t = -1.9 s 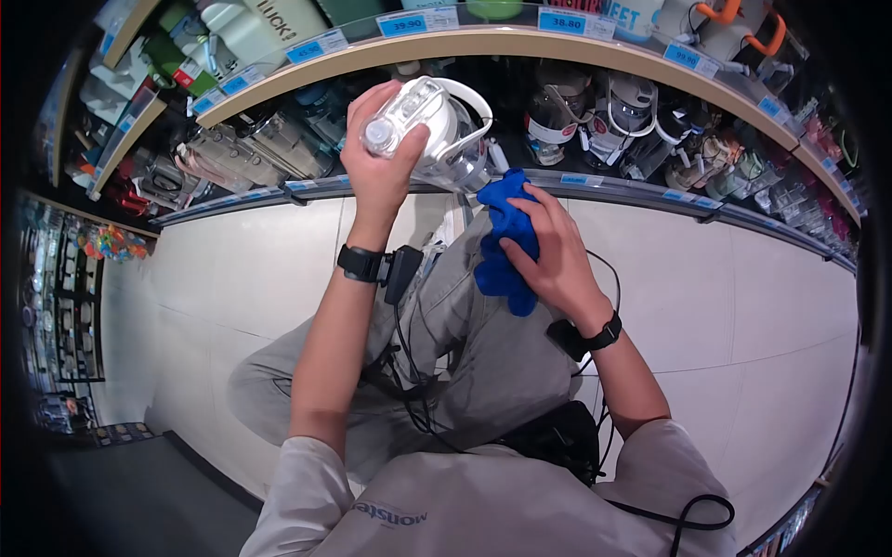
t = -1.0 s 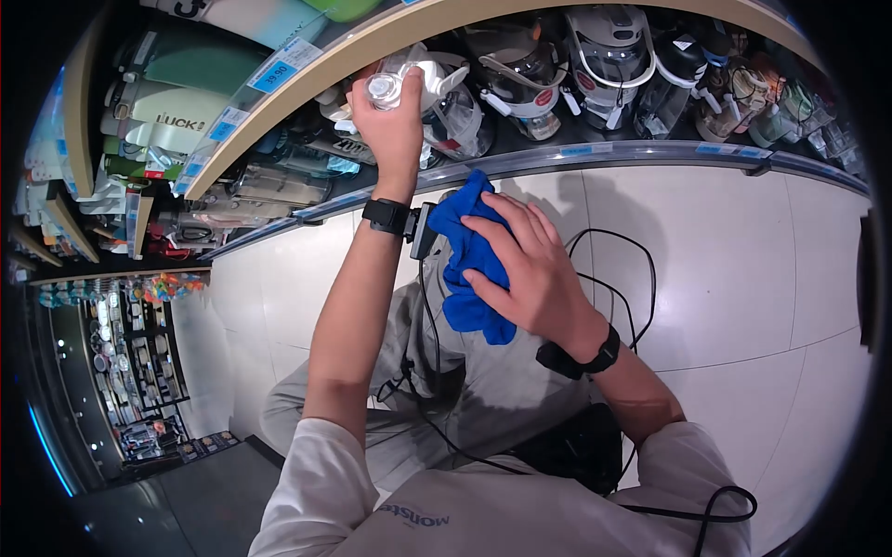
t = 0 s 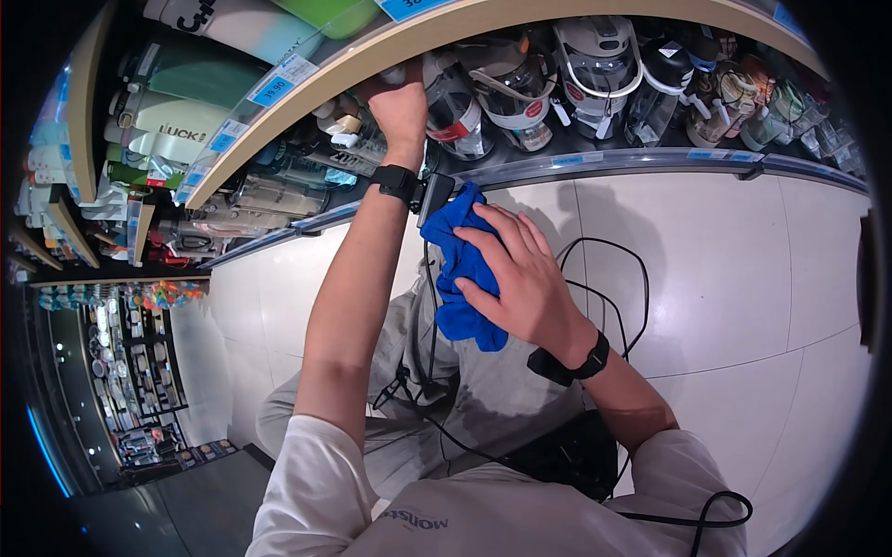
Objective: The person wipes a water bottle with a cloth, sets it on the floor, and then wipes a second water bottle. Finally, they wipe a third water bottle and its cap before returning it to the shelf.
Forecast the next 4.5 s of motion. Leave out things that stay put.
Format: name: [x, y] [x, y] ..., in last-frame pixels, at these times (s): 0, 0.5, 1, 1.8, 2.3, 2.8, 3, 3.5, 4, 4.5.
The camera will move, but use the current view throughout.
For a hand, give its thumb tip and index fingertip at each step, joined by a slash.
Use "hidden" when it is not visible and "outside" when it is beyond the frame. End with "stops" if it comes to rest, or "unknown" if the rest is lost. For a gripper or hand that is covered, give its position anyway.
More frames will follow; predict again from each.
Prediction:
clear bottle with white lid: [449, 109] [446, 112] [409, 95] stops
smoky brown bottle with red label: [513, 92] [513, 92] [513, 92] [513, 92] [517, 92] [518, 94] [517, 95] [519, 105] [490, 116] [442, 159]
left hand: [419, 52]/[373, 48] [414, 65]/[381, 59] [437, 96]/[404, 72] [519, 83]/[476, 31] [506, 87]/[469, 41] [508, 80]/[470, 48] [514, 88]/[463, 41] [525, 139]/[490, 69] [490, 156]/[441, 98] [396, 215]/[345, 170]

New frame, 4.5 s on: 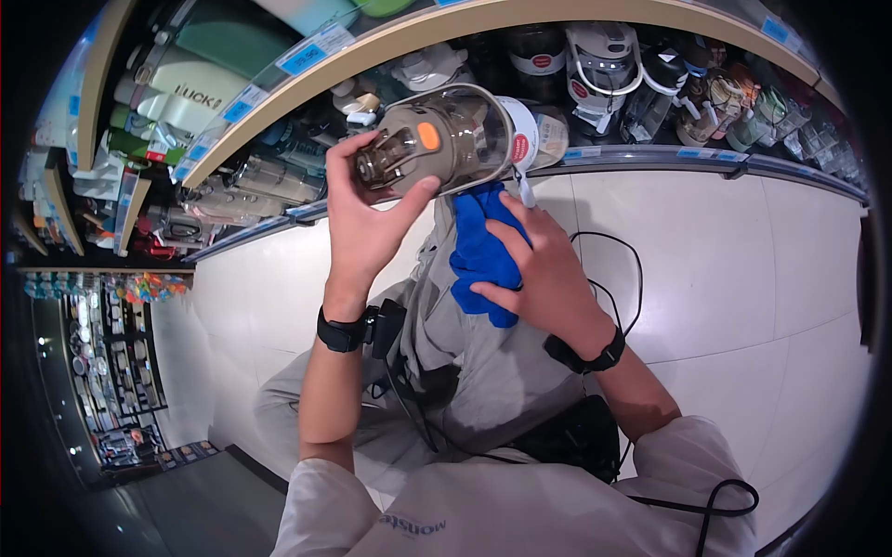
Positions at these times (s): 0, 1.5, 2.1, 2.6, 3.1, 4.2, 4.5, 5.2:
blue cloth: [484, 253] [519, 267] [415, 340] [382, 314] [423, 259] [619, 160] [627, 169] [357, 291]
smoky brown bottle with red label: [460, 141] [405, 292] [401, 298] [392, 300] [383, 308] [405, 296] [414, 293] [431, 279]
left hand: [427, 180]/[377, 135] [369, 302]/[350, 255] [365, 296]/[358, 263] [344, 307]/[340, 240] [352, 325]/[356, 268] [345, 299]/[374, 271] [348, 293]/[388, 274] [349, 278]/[398, 260]
right hand: [481, 289]/[494, 224] [514, 236]/[512, 212] [415, 338]/[395, 291] [402, 332]/[360, 288] [434, 277]/[405, 241] [629, 178]/[596, 160] [629, 192]/[635, 153] [381, 311]/[348, 295]

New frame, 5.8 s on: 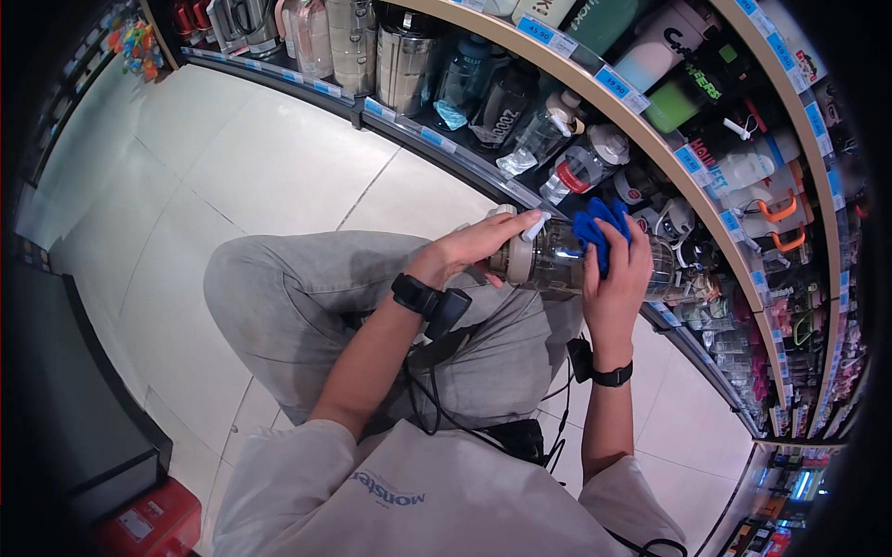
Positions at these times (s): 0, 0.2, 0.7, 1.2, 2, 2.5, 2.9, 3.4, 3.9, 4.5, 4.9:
blue cloth: [601, 233] [631, 235] [605, 243] [588, 204] [582, 209] [625, 213] [650, 211] [596, 218] [677, 228] [639, 242] [614, 235]
smoky brown bottle with red label: [577, 258] [578, 259] [578, 272] [573, 249] [569, 231] [579, 222] [583, 229] [569, 231] [583, 233] [581, 240] [573, 218]
left hand: [533, 208]/[528, 227] [535, 210]/[529, 230] [553, 229]/[533, 231] [545, 218]/[521, 204] [547, 254]/[535, 192] [545, 222]/[519, 197] [536, 207]/[527, 218] [529, 204]/[526, 215] [533, 217]/[521, 213] [541, 240]/[534, 172] [548, 215]/[526, 145]
right hand: [593, 247]/[604, 223] [623, 246]/[637, 224] [598, 255]/[613, 233] [592, 206]/[601, 193] [580, 227]/[589, 200] [615, 228]/[629, 206] [643, 224]/[657, 206] [590, 238]/[598, 213] [677, 233]/[679, 224] [653, 259]/[632, 250] [626, 270]/[620, 258]

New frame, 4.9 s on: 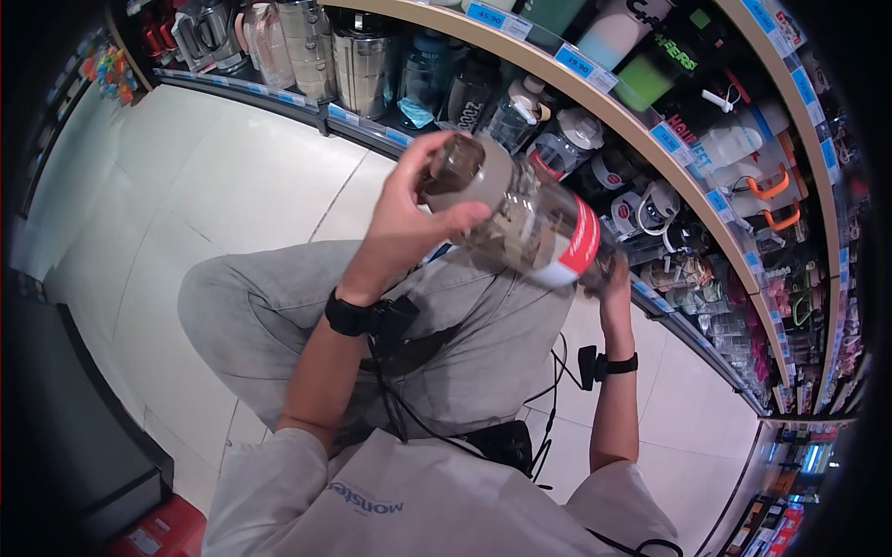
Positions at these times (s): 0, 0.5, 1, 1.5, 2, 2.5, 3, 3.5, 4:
blue cloth: [589, 225] [550, 219] [510, 221] [510, 217] [508, 216] [520, 210] [592, 201] [622, 178] hidden
smoky brown bottle with red label: [523, 216] [433, 145] [349, 172] [337, 173] [332, 167] stops
left hand: [491, 216]/[467, 140] [438, 137]/[431, 79] [359, 162]/[344, 121] [346, 162]/[330, 123] [343, 159]/[325, 122] [341, 152]/[318, 118] stops
right hand: [605, 262]/[599, 249] [548, 222]/[554, 211] [499, 225]/[511, 215] [502, 217]/[505, 215] [509, 215]/[503, 210] [525, 203]/[511, 195] [606, 178]/[589, 178] [622, 161]/[643, 170] unknown

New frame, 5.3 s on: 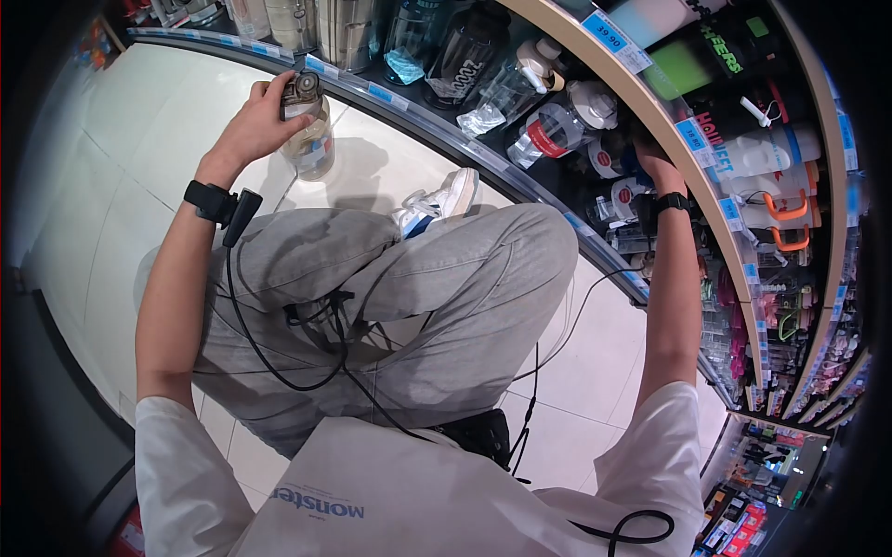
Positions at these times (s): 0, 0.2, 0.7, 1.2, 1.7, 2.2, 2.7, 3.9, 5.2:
blue cloth: [631, 162] [630, 165] [626, 173] [627, 171] [625, 178] [624, 202] [624, 226] [613, 343] [594, 291]
smoky brown bottle with red label: [610, 155] [608, 158] [598, 165] [595, 163] [593, 166] [593, 177] [603, 189] [554, 285] [544, 309]
right hand: [637, 127]/[645, 121] [633, 129]/[646, 122] [630, 146]/[651, 147] [625, 138]/[645, 137] [624, 147]/[651, 158] [629, 170]/[662, 162] [634, 199]/[675, 171] [659, 315]/[643, 290] [563, 324]/[568, 275]

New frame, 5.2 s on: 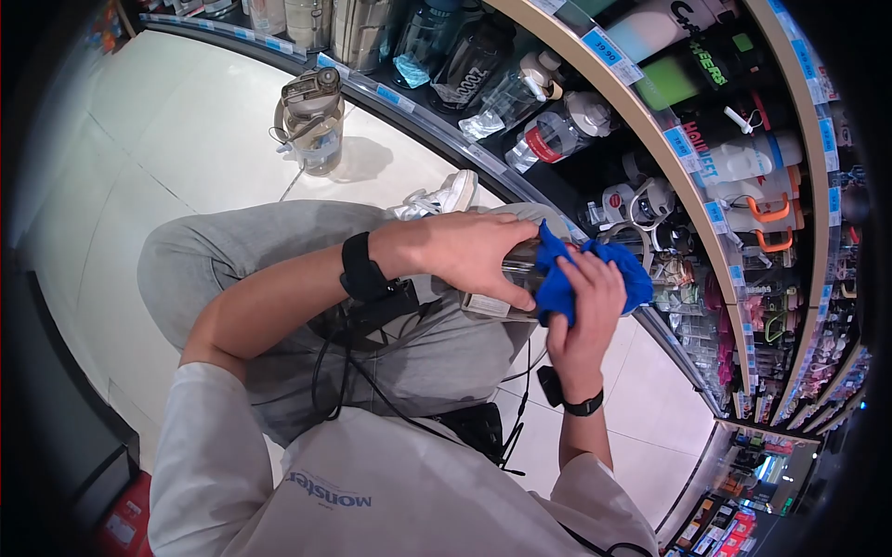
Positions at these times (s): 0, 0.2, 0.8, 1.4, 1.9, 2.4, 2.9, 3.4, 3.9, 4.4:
blue cloth: [588, 276] [583, 277] [610, 266] [611, 251] [582, 267] [542, 277] [513, 282] [485, 294] [448, 323] [441, 330]
smoky brown bottle with red label: [546, 281] [544, 281] [557, 282] [563, 271] [565, 273] [584, 273] [581, 275] [575, 276] [576, 289] [574, 281]
left hand: [524, 305]/[533, 237] [522, 307]/[532, 240] [541, 312]/[537, 236] [552, 264]/[542, 227] [547, 232]/[537, 227] [551, 245]/[534, 230] [547, 271]/[530, 231] [547, 288]/[534, 234] [538, 302]/[537, 243] [540, 289]/[535, 240]
right hand: [560, 307]/[565, 260] [551, 308]/[560, 261] [594, 289]/[606, 243] [586, 284]/[609, 233] [531, 311]/[552, 263] [477, 330]/[498, 293] [470, 339]/[459, 323] [460, 350]/[446, 342] [448, 365]/[429, 357] [444, 381]/[426, 366]

